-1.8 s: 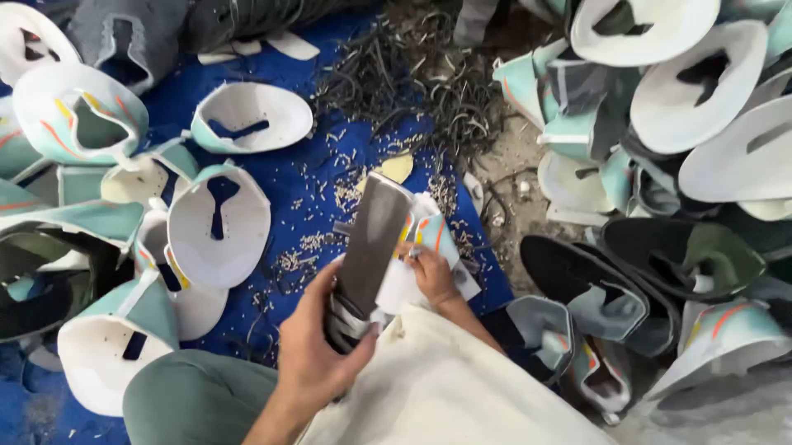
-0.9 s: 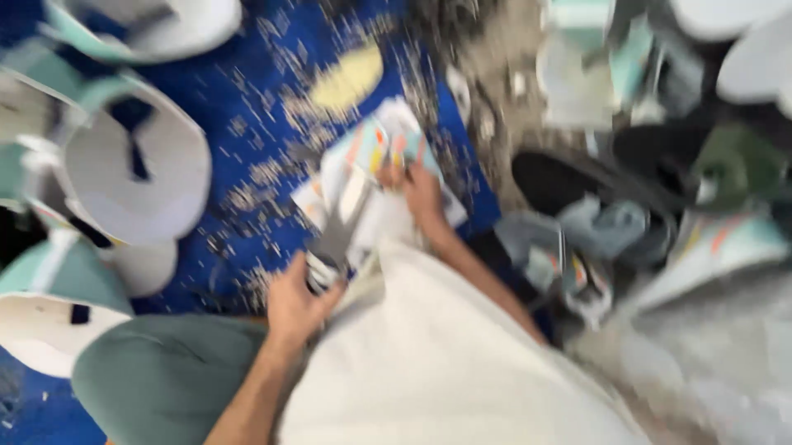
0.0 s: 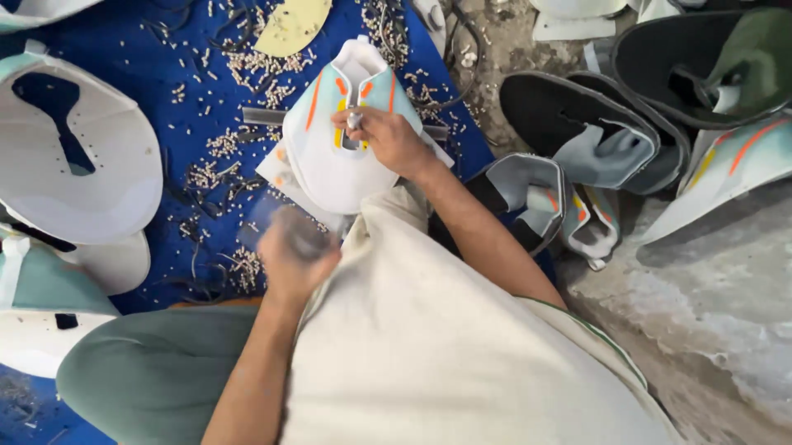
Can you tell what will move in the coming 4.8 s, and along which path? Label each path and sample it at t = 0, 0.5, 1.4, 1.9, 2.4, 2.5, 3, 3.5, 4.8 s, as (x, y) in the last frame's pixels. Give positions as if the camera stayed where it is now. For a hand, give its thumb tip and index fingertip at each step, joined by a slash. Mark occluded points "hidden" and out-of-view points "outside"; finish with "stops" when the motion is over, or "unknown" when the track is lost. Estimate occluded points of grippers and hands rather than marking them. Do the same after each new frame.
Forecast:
flat metal bar with cloth-wrapped handle: (295, 232) (166, 351) (295, 140) (308, 146) (329, 111) (309, 138) (137, 397) (131, 312) (288, 151)
thin metal hole punch: (354, 121) (370, 75) (388, 42) (368, 64) (383, 54) (386, 52) (333, 93) (338, 80) (358, 50)
left hand: (334, 236)/(311, 230) (319, 267)/(270, 236) (325, 209)/(297, 193) (331, 202)/(303, 186) (341, 186)/(309, 174) (330, 201)/(300, 191) (295, 304)/(230, 278) (286, 240)/(244, 225) (319, 213)/(289, 202)
right hand: (363, 125)/(344, 119) (360, 83)/(358, 86) (372, 41)/(369, 47) (360, 65)/(359, 62) (361, 67)/(358, 58) (386, 44)/(382, 39) (322, 98)/(321, 103) (329, 75)/(325, 83) (342, 49)/(337, 50)

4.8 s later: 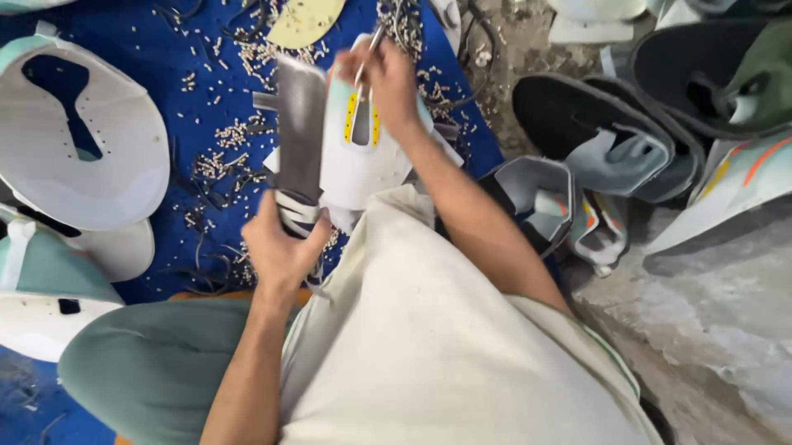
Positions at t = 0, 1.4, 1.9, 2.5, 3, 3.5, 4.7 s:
flat metal bar with cloth-wrapped handle: (299, 148) (281, 274) (281, 274) (281, 274) (281, 274) (281, 274) (295, 170)
thin metal hole punch: (370, 52) (571, 86) (625, 124) (478, 93) (430, 110) (400, 121) (401, 86)
gray knit shoe upper with black lining: (592, 133) (592, 133) (599, 129) (377, 102) (363, 139) (358, 125) (362, 134)
left hand: (326, 212)/(296, 200) (288, 188)/(258, 161) (190, 99)/(174, 102) (319, 89)/(330, 56) (327, 217)/(351, 171) (350, 234)/(351, 189) (328, 245)/(300, 233)
right hand: (355, 50)/(349, 51) (547, 94)/(542, 83) (620, 127)/(628, 109) (425, 110)/(430, 45) (420, 197)/(396, 159) (394, 121)/(386, 111) (396, 77)/(385, 85)

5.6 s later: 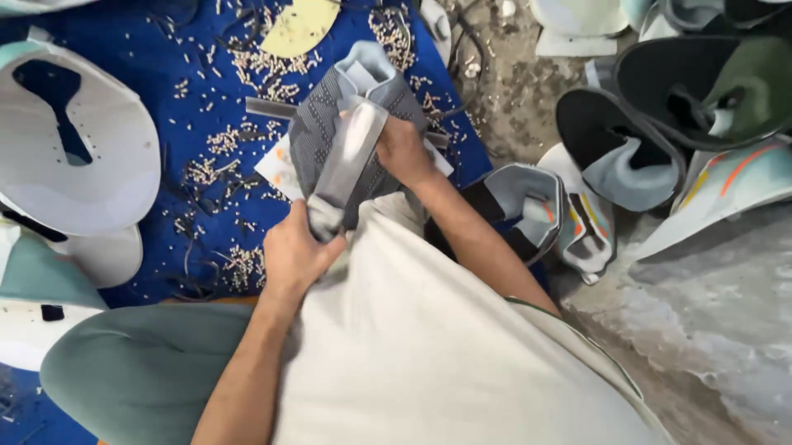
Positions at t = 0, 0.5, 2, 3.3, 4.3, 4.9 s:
flat metal bar with cloth-wrapped handle: (345, 167) (337, 149) (146, 353) (188, 251) (275, 256) (275, 256)
thin metal hole punch: hidden hidden (345, 84) (366, 47) (687, 172) hidden
gray knit shoe upper with black lining: (510, 213) (510, 213) (510, 213) (510, 213) (583, 180) (302, 168)
left hand: (336, 230)/(309, 220) (334, 215)/(306, 201) (297, 262)/(238, 245) (324, 237)/(258, 190) (253, 99)/(260, 111) (293, 243)/(255, 237)
right hand: (363, 117)/(350, 113) (359, 94)/(357, 92) (336, 82)/(334, 87) (360, 39)/(355, 41) (671, 168)/(691, 144) (410, 184)/(423, 164)

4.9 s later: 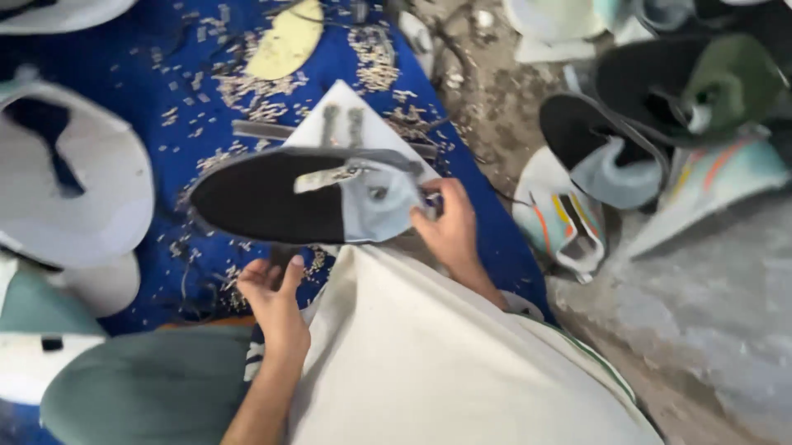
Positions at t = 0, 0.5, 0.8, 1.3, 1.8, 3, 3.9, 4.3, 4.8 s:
flat metal bar with cloth-wrapped handle: (280, 262) (280, 262) (280, 262) (280, 262) (290, 250) (233, 195) (323, 179) (320, 179) (295, 221)
thin metal hole punch: hidden hidden hidden hidden (433, 145) (364, 124) (374, 118) (356, 117) (364, 101)
gray knit shoe upper with black lining: (312, 195) (351, 94) (344, 124) (343, 142) (352, 154) stops
left hand: (301, 265)/(264, 260) (275, 88)/(295, 58) (294, 146)/(315, 128) (349, 249)/(353, 206) (300, 306)/(270, 261) (308, 283)/(266, 263) (336, 247)/(305, 228) (333, 230)/(296, 197) (333, 227)/(303, 199)
right hand: (414, 209)/(427, 190) (402, 106)/(412, 33) (418, 107)/(375, 77) (408, 197)/(379, 176) (421, 148)/(412, 141) (363, 116)/(358, 119) (367, 120)/(362, 116) (359, 121)/(354, 113) (360, 101)/(360, 102)

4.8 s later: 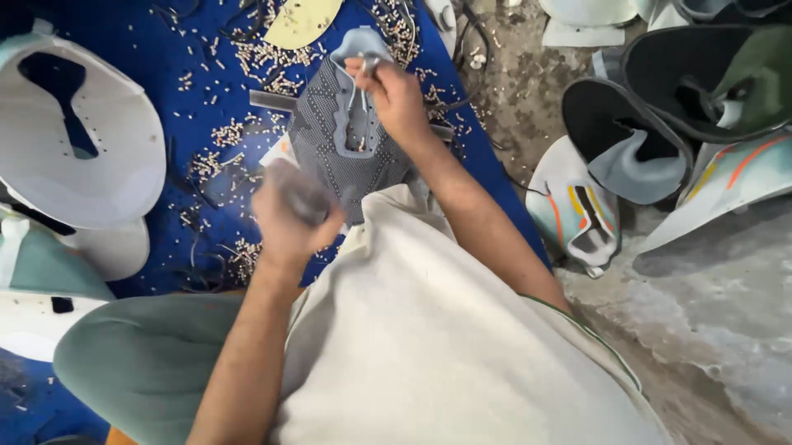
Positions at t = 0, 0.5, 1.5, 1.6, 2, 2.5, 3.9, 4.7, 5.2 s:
flat metal bar with cloth-wrapped handle: (297, 198) (143, 369) (242, 156) (148, 345) (195, 143) (218, 139) (301, 277) stops
thin metal hole punch: (368, 72) (339, 114) (361, 53) (354, 72) (359, 54) (367, 46) (659, 85) hidden hidden
gray knit shoe upper with black lining: (625, 141) (625, 141) (625, 141) (625, 141) (625, 141) (625, 141) (705, 140) (363, 28) (362, 120)
left hand: (336, 204)/(305, 175) (284, 334)/(234, 295) (312, 234)/(275, 216) (312, 252)/(263, 204) (312, 228)/(268, 213) (309, 229)/(259, 196) (274, 152)/(271, 144) (294, 14)/outside (338, 216)/(364, 179)
right hand: (364, 72)/(364, 73) (331, 112)/(328, 115) (351, 53)/(346, 57) (345, 71)/(342, 76) (353, 44)/(348, 49) (359, 32)/(355, 36) (656, 91)/(655, 71) (407, 36)/outside (413, 181)/(388, 140)

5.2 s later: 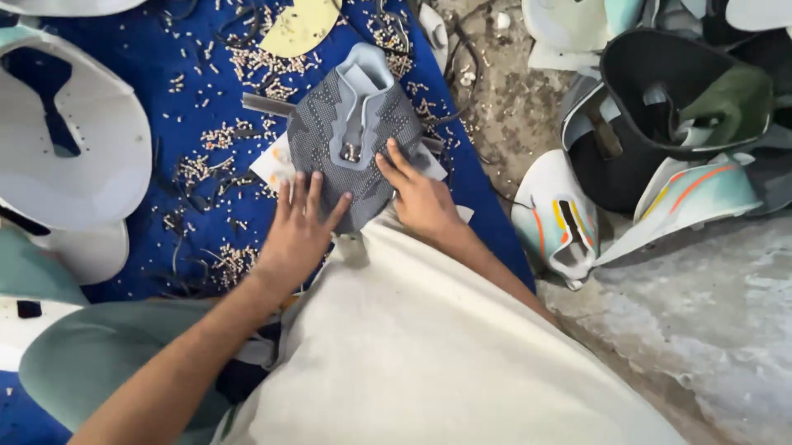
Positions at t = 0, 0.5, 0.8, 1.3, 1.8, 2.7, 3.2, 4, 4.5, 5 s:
flat metal bar with cloth-wrapped handle: (254, 352) (273, 267) (245, 240) (318, 192) (323, 182) (337, 149) (337, 143) (294, 181) (282, 162) (265, 138)
thin metal hole punch: hidden (363, 133) (353, 131) (383, 128) (372, 126) hidden hidden (340, 126) (352, 94) (360, 69)
left hand: (327, 231)/(353, 195) (283, 310)/(243, 262) (270, 307)/(218, 255) (326, 258)/(294, 246) (326, 248)/(295, 233) (332, 217)/(300, 203) (335, 207)/(298, 200) (311, 244)/(281, 236) (309, 234)/(275, 221) (310, 225)/(266, 202)
right hand: (401, 197)/(377, 158) (353, 137)/(352, 133) (351, 138)/(347, 137) (377, 124)/(370, 131) (363, 131)/(358, 126) (354, 103)/(349, 97) (363, 96)/(357, 84) (331, 130)/(332, 129) (337, 96)/(332, 100) (356, 63)/(347, 67)

